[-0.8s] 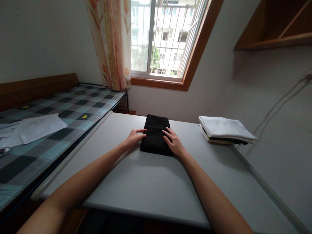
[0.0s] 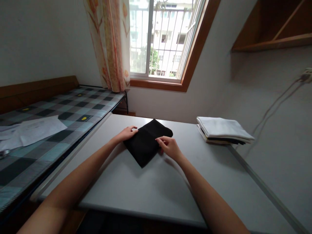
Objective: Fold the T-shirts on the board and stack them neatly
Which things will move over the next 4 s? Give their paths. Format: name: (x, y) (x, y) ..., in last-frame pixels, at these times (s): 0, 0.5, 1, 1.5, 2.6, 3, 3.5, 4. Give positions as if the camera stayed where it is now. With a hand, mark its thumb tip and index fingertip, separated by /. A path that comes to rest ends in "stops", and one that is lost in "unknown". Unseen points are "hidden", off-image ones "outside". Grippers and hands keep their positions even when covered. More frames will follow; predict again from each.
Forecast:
plain black T-shirt: (148, 141) (153, 139) (157, 128) (155, 128) stops
left hand: (138, 131)/(139, 130) (149, 126)/(145, 126) (150, 133)/(154, 130) (137, 128)/(135, 126) (135, 130)/(134, 130) (136, 133)/(140, 132) (141, 137)/(143, 133) (146, 142)/(150, 134)
right hand: (158, 139)/(157, 142) (179, 130)/(174, 132) (178, 132)/(178, 127) (173, 133)/(174, 130) (173, 136)/(174, 134) (172, 134)/(171, 133) (170, 139)/(169, 138) (155, 126)/(156, 124)

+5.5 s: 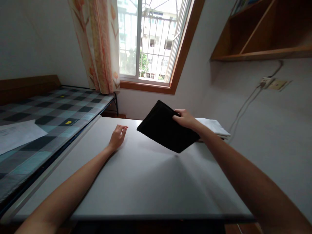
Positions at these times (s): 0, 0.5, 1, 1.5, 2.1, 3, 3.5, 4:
plain black T-shirt: (167, 128) (222, 102) (209, 124) stops
left hand: (126, 128)/(128, 128) (132, 137)/(132, 140) (132, 137)/(133, 139) (136, 141)/(135, 137) (137, 143)/(136, 135) unknown
right hand: (173, 116)/(170, 115) (219, 114)/(216, 108) (208, 132)/(206, 126) (162, 137)/(161, 134) (158, 142)/(160, 135) (159, 142)/(160, 136) (201, 114)/(202, 113) (209, 122)/(212, 124)

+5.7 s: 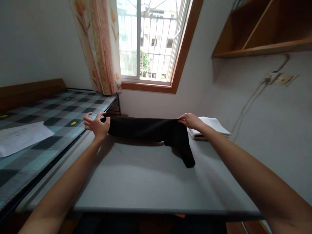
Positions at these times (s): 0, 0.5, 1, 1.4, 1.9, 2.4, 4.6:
plain black T-shirt: (150, 131) (152, 141) (154, 130) (157, 113) (113, 109) (109, 135) (68, 151)
white T-shirt: (212, 125) (212, 125) (212, 125) (212, 125) (212, 125) (206, 126) (113, 131)
black T-shirt with white markings: hidden (218, 137) hidden hidden hidden hidden (210, 129)
left hand: (109, 117)/(107, 114) (142, 128)/(141, 128) (135, 107)/(135, 107) (154, 105)/(152, 99) (105, 82)/(104, 72) (108, 129)/(104, 131) (118, 102)/(119, 95)
right hand: (178, 121)/(176, 122) (172, 136)/(172, 135) (185, 113)/(183, 112) (170, 89)/(167, 91) (192, 106)/(191, 104) (207, 125)/(209, 126) (190, 120)/(189, 121)

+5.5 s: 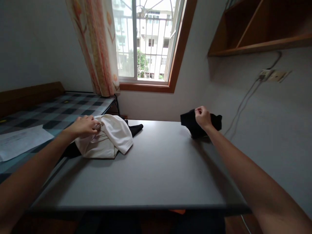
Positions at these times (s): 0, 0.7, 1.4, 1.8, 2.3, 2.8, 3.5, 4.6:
white T-shirt: (106, 136) (95, 154) stops
black T-shirt with white markings: (201, 123) (110, 115) (109, 132) (99, 140) stops
black T-shirt with yellow and white print: (197, 132) (197, 132) (181, 131) (163, 129) (107, 109) (107, 123) (91, 129) (91, 129)
cream T-shirt: hidden hidden hidden (207, 130) (195, 129) (197, 129) (114, 124) (114, 126)
left hand: (98, 129)/(100, 126) (93, 89)/(98, 82) (100, 123)/(104, 121) (141, 126)/(140, 104) (96, 98)/(97, 91) (106, 119)/(105, 111) (98, 90)/(103, 74) (123, 127)/(121, 119)
right hand: (194, 109)/(194, 111) (184, 112)/(185, 112) unknown

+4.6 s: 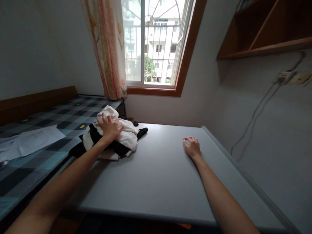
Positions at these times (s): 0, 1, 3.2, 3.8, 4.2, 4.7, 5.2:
cream T-shirt: (118, 129) (116, 127) (159, 118) (157, 138) (159, 136) (163, 147) (163, 150)
left hand: (128, 130)/(126, 122) (161, 156)/(162, 145) (152, 105)/(152, 109) (157, 137)/(160, 130) (142, 130)/(143, 127) (158, 152)/(160, 144) (164, 143)/(164, 143)

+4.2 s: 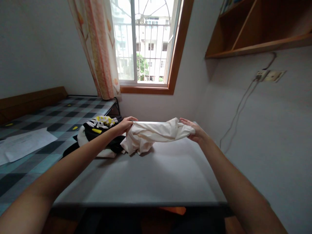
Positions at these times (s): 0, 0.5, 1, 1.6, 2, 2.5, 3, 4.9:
cream T-shirt: (154, 133) (157, 142) (158, 145) (153, 147) (166, 146) (159, 149) (161, 150) (161, 134)
left hand: (137, 127)/(138, 124) (153, 147)/(155, 140) (159, 139)/(159, 138) (144, 134)/(145, 136) (146, 140)/(148, 137) (149, 136)/(152, 125) (148, 135)/(147, 137) (137, 122)/(138, 121)
right hand: (180, 122)/(178, 121) (177, 136)/(171, 129) (178, 137)/(176, 128) (155, 133)/(155, 134) (179, 129)/(180, 127) (162, 123)/(162, 126) (163, 129)/(164, 130) (190, 116)/(192, 117)

